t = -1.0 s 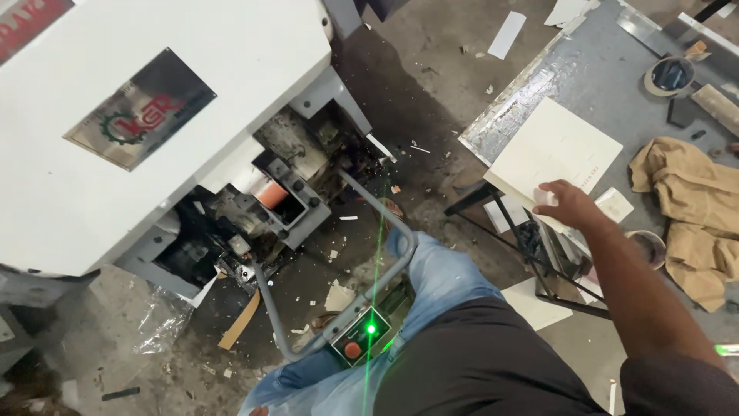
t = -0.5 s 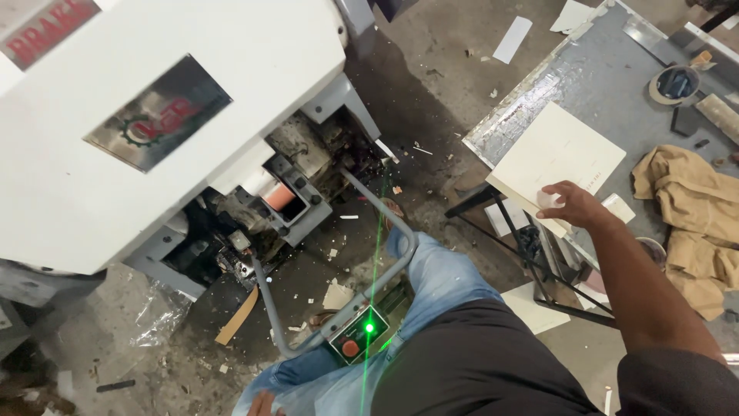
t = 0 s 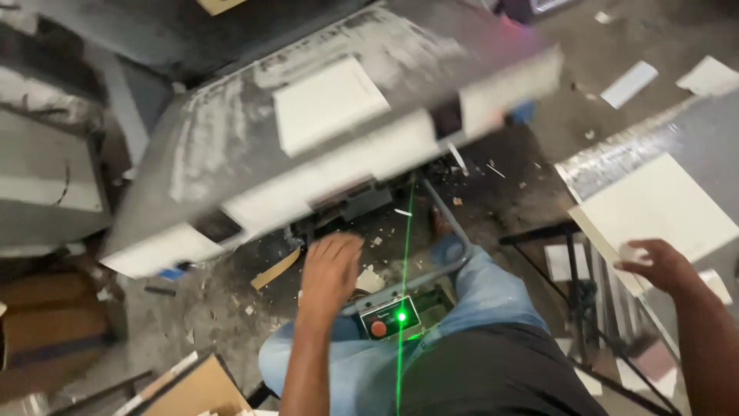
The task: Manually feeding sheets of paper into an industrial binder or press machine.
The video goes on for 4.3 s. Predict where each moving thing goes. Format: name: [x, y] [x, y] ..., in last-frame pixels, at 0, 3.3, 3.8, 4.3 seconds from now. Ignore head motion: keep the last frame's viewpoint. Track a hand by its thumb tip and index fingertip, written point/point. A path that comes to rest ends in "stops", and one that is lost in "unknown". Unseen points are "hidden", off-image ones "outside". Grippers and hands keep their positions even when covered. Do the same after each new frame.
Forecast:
right hand: [615, 266]/[628, 246] [564, 251]/[591, 230] [588, 266]/[600, 248] [601, 260]/[607, 242]

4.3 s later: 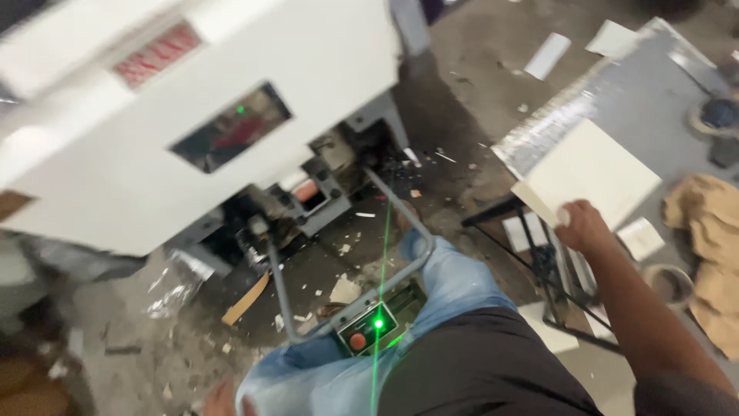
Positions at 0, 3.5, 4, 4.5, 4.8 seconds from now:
cream printed paper sheet: hidden [595, 179] [591, 181] [603, 178] [614, 149]
right hand: [561, 224]/[563, 206] [543, 230]/[564, 203] [555, 230]/[560, 211] [589, 222]/[588, 210] [613, 176]/[618, 173]

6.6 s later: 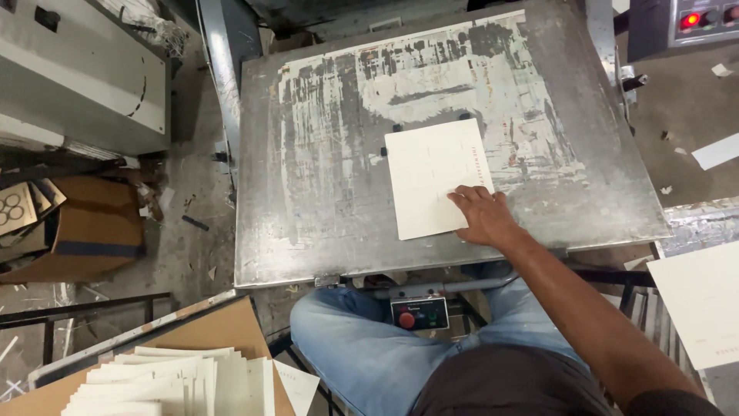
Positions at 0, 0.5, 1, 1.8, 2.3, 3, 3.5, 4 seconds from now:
cream printed paper sheet: [440, 178] [437, 182] [434, 182] [445, 169] [465, 196] [454, 201] [446, 206] [477, 184]
right hand: [459, 237]/[453, 195] [458, 213]/[474, 180] [451, 205]/[462, 174] [487, 235]/[488, 221] [487, 222]/[486, 210] [504, 209]/[502, 195] [489, 219]/[484, 206] [505, 222]/[500, 214]

